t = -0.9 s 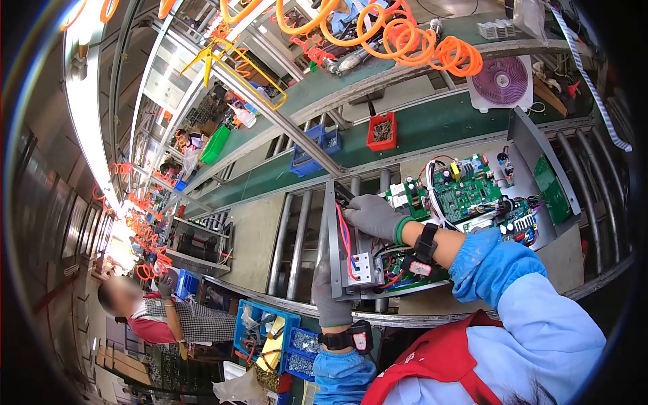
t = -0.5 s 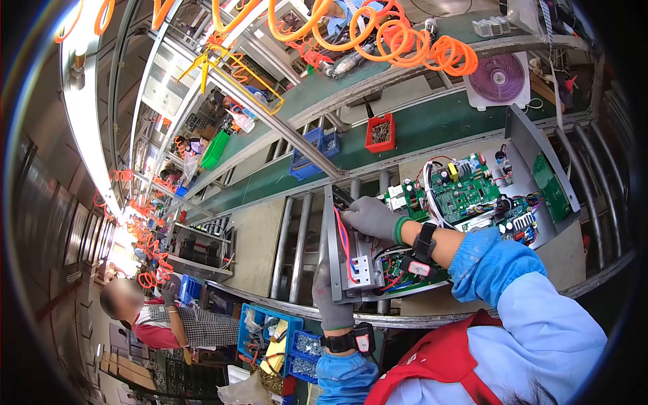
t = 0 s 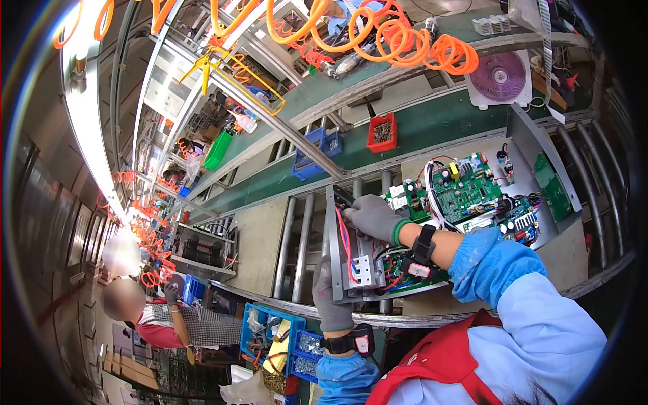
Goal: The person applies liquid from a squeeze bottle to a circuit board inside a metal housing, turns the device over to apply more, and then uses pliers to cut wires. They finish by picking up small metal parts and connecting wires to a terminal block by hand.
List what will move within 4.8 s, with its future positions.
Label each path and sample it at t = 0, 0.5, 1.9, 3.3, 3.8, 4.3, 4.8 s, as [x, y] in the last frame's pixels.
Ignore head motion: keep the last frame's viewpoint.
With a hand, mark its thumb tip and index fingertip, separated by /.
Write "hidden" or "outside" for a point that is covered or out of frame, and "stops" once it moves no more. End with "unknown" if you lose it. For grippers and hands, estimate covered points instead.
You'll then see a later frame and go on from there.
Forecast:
left hand: [332, 269]/[340, 260] [304, 263]/[307, 255] [323, 264]/[333, 256] [328, 268]/[338, 262] [331, 268]/[339, 260] [319, 266]/[326, 257] [307, 257]/[312, 243]
right hand: [349, 215]/[352, 220] [329, 241]/[330, 243] [343, 209]/[351, 210] [346, 214]/[347, 207] [344, 208]/[348, 209] [357, 215]/[352, 211] [320, 252]/[325, 247]

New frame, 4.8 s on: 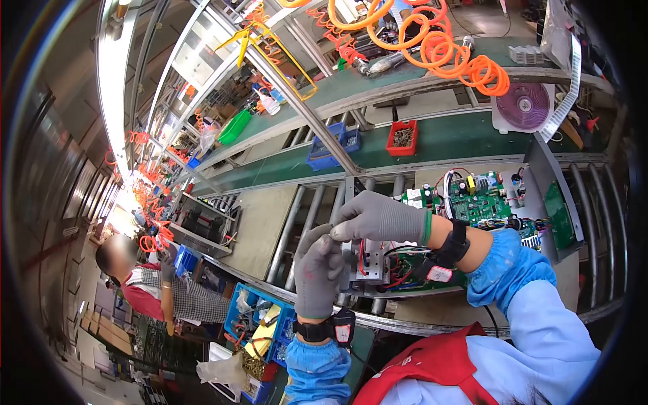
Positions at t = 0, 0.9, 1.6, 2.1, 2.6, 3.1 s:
left hand: [324, 240]/[330, 228] [336, 246]/[343, 245] [340, 257]/[345, 253] [340, 259]/[344, 254] [340, 334]/[339, 333] [264, 365]/[277, 363]
right hand: [339, 237]/[342, 233] [363, 200]/[363, 192] [362, 198]/[365, 192] [362, 197]/[366, 198] stops

